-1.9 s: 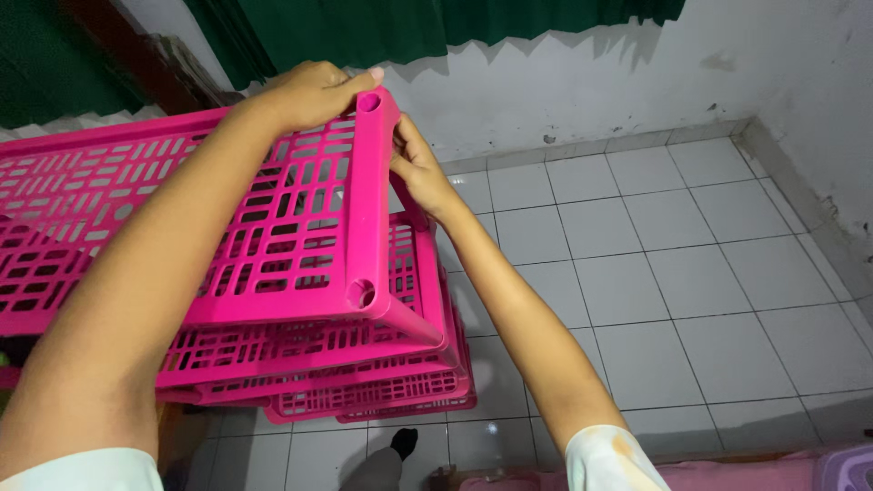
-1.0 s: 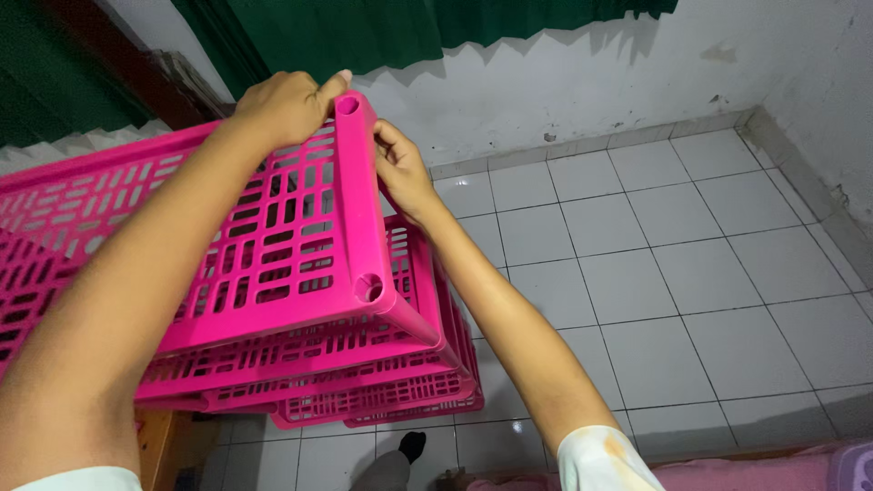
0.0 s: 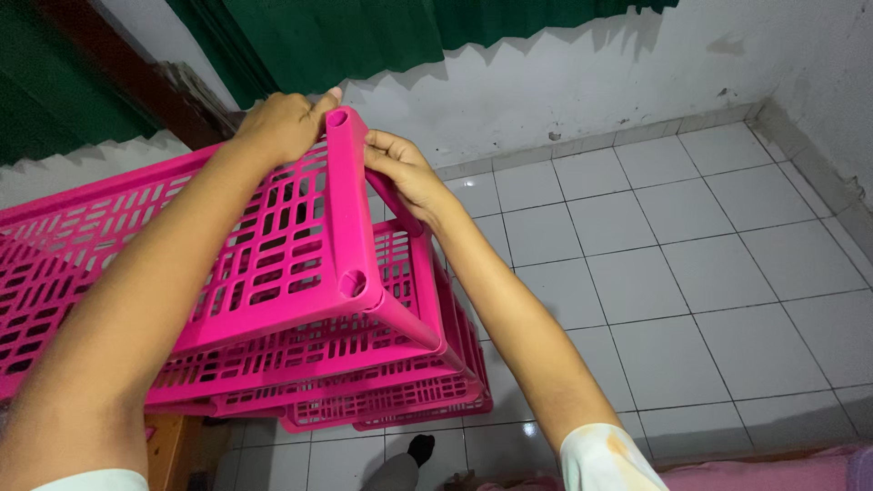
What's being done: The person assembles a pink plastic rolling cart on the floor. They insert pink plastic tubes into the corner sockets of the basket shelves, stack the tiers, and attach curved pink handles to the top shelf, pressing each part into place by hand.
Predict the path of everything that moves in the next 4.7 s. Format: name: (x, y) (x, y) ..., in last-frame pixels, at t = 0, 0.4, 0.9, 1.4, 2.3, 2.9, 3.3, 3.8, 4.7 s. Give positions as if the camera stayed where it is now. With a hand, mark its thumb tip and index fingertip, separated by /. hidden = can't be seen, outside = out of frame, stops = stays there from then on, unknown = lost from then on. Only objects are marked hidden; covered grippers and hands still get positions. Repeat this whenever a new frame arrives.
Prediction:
pink plastic tiered shelf cart: (239, 293) (237, 294) (242, 295) (256, 298) (67, 339) outside outside outside outside
left hand: (337, 91)/(310, 140) (333, 96)/(309, 142) (328, 99)/(311, 138) (340, 128)/(326, 103) (116, 265)/(108, 200) outside (9, 390)/(9, 342) outside outside
right hand: (361, 153)/(350, 143) (361, 153)/(348, 140) (386, 121)/(348, 137) (364, 124)/(356, 139) (154, 356)/(144, 274) outside outside outside outside

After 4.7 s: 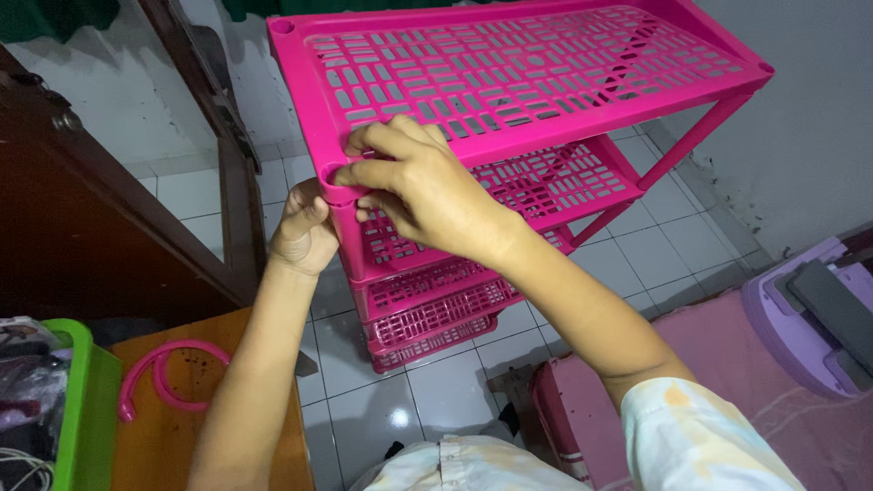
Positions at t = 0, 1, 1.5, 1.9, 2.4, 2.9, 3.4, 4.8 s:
pink plastic tiered shelf cart: (498, 150) (461, 150) (453, 169) (449, 167) (452, 188) (456, 191) (467, 198) (490, 179)
left hand: (321, 204)/(347, 189) (262, 109)/(258, 71) (302, 84)/(319, 70) (278, 69)/(313, 59) (275, 47)/(338, 47) (296, 74)/(337, 59) (327, 86)/(329, 86) (311, 46)/(297, 8)
right hand: (370, 207)/(340, 181) (302, 57)/(285, 39) (270, 92)/outside (275, 88)/(267, 15) (283, 84)/(277, 21) (289, 81)/(281, 13) (303, 75)/(297, 16) (489, 105)/(490, 66)

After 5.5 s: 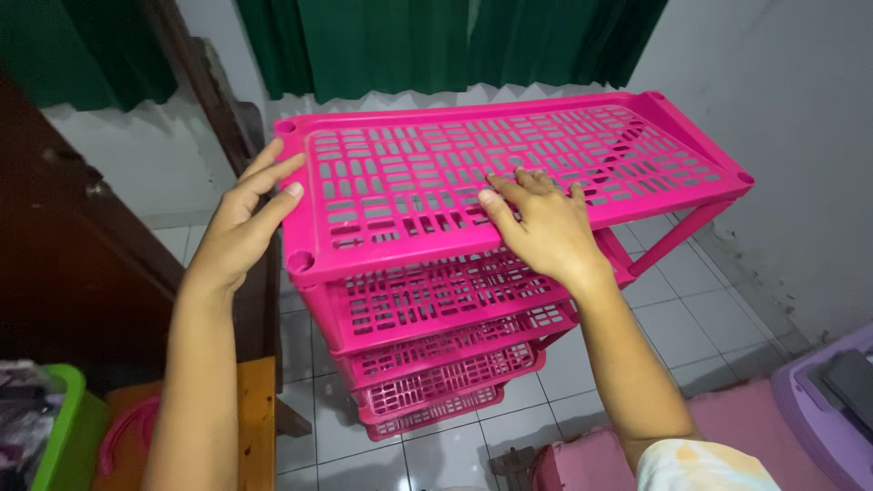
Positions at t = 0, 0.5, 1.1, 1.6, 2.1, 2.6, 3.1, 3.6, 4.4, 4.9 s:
pink plastic tiered shelf cart: (477, 232) (478, 220) (431, 264) (431, 264) (431, 264) (431, 264) (431, 264) (431, 264) (458, 226) (452, 231)
curved pink plastic handle: (153, 420) (153, 420) (153, 420) (153, 420) (153, 428) (137, 472) (44, 313) (96, 39) outside outside
left hand: (300, 189)/(306, 160) (257, 309)/(256, 277) outside outside outside outside outside outside/(12, 324) (267, 73)/(255, 60) (279, 77)/(287, 60)
right hand: (486, 201)/(493, 175) (475, 229)/(460, 206) outside (173, 470)/(148, 433) (168, 486)/(132, 467) outside/(85, 488) (65, 436)/(8, 379) (218, 118)/(228, 108) (316, 6)/(329, 32) (263, 20)/(277, 32)

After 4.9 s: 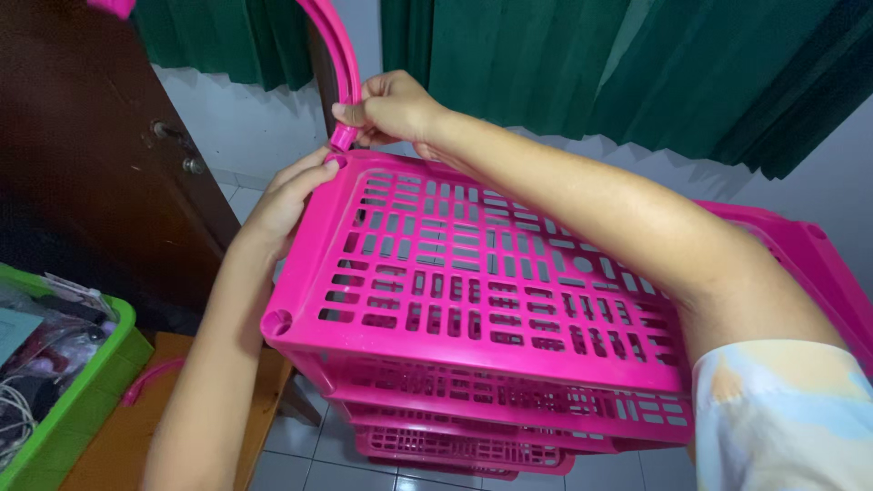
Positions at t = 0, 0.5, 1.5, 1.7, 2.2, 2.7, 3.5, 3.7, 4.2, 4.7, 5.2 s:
pink plastic tiered shelf cart: (505, 314) (510, 323) (515, 322) (514, 320) (514, 319) (507, 312) (507, 318) (506, 316) (545, 317) (552, 329) (569, 345)
curved pink plastic handle: (311, 7) (214, 20) (278, 129) (277, 128) (374, 139) (259, 121) (306, 165) (309, 164) (382, 160) (434, 173) (448, 199)
left hand: (332, 167)/(351, 145) (341, 180)/(356, 149) (341, 184)/(360, 163) (340, 178)/(364, 160) (331, 181)/(355, 161) (323, 181)/(354, 155) (330, 173)/(358, 160) (325, 165)/(353, 160) (345, 166)/(358, 155) (356, 170)/(381, 160) (368, 181)/(392, 177)
right hand: (335, 108)/(348, 117) (337, 136)/(337, 125) (340, 154)/(319, 120) (340, 151)/(316, 110) (349, 159)/(338, 139) (338, 151)/(344, 132) (339, 165)/(322, 142) (334, 163)/(325, 143) (354, 163)/(321, 122) (368, 98)/(363, 149) (334, 147)/(343, 118)

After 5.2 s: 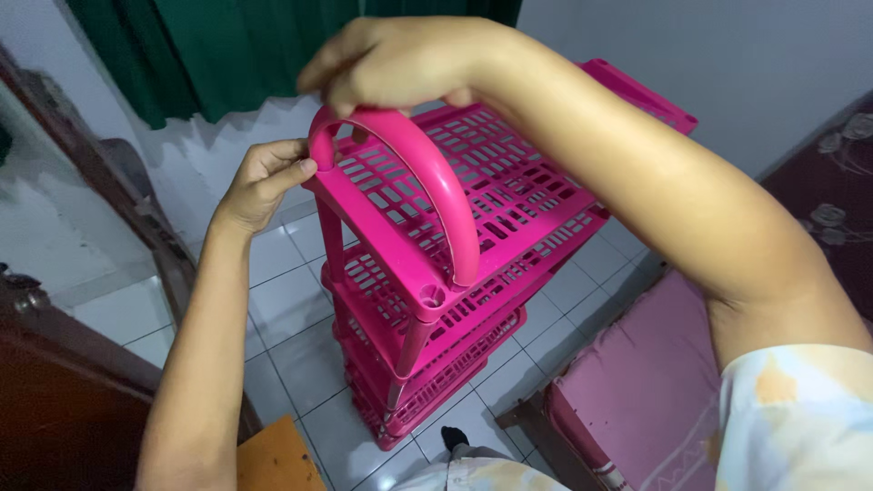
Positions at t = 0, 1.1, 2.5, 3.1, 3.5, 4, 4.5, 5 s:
pink plastic tiered shelf cart: (484, 239) (455, 262) (453, 259) (451, 263) (446, 269) (447, 262) (447, 261) (453, 256)
curved pink plastic handle: (406, 139) (430, 148) (422, 156) (418, 160) (409, 167) (430, 143) (433, 148) (412, 150)
left hand: (312, 164)/(329, 152) (319, 181)/(341, 162) (321, 207)/(327, 144) (318, 211)/(323, 154) (314, 213)/(320, 157) (310, 214)/(319, 156) (309, 215)/(317, 160) (301, 200)/(318, 155)
right hand: (342, 111)/(306, 90) (303, 130)/(327, 159) (325, 185)/(308, 160) (319, 192)/(304, 168) (331, 188)/(317, 171) (320, 175)/(302, 161) (321, 183)/(301, 168) (313, 184)/(290, 166)

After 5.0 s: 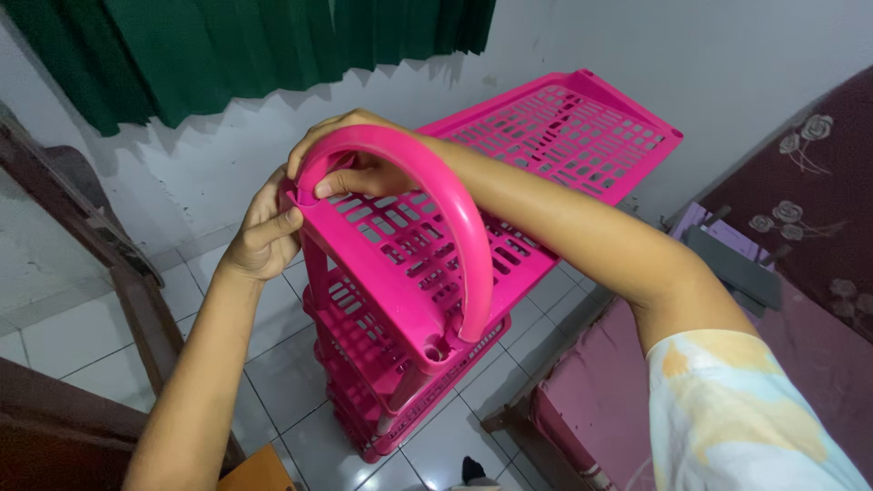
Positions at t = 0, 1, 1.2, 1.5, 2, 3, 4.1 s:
pink plastic tiered shelf cart: (457, 266) (489, 229) (489, 221) (500, 220) (504, 225) (533, 209) (522, 212)
curved pink plastic handle: (420, 161) (325, 174) (305, 175) (295, 173) (294, 178) (342, 185) (336, 181)
left hand: (301, 211)/(315, 162) (282, 175)/(289, 138) (275, 171)/(274, 151) (307, 198)/(292, 157) (301, 204)/(271, 171) (394, 327)/(365, 298) (385, 334)/(348, 316)
right hand: (317, 197)/(294, 178) (314, 185)/(296, 162) (309, 173)/(270, 148) (302, 163)/(277, 144) (320, 180)/(276, 124) (414, 312)/(381, 300) (404, 323)/(380, 302)

